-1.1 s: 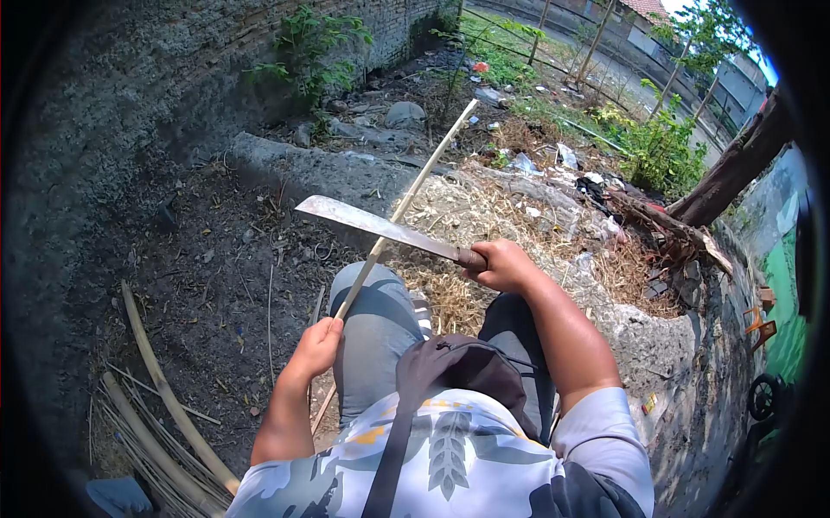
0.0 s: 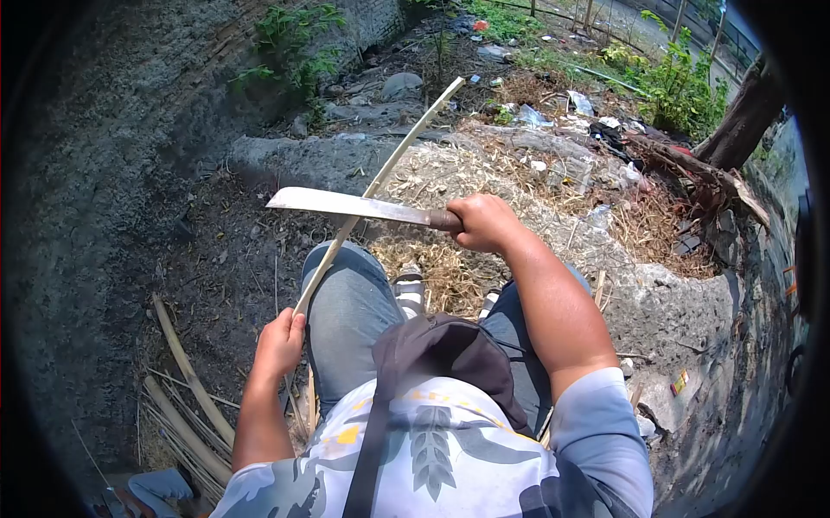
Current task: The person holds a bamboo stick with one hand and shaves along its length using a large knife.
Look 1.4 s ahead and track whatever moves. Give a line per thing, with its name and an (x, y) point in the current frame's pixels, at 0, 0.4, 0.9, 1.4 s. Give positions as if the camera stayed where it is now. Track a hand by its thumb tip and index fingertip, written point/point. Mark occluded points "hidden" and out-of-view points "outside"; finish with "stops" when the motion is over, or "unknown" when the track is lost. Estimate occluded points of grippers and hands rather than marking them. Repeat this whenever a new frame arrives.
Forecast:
large knife with wooden handle: (370, 208) (359, 226) (384, 178) (383, 200)
right hand: (461, 234)/(457, 223) (451, 234)/(446, 225) (459, 219)/(456, 211) (467, 218)/(461, 213)

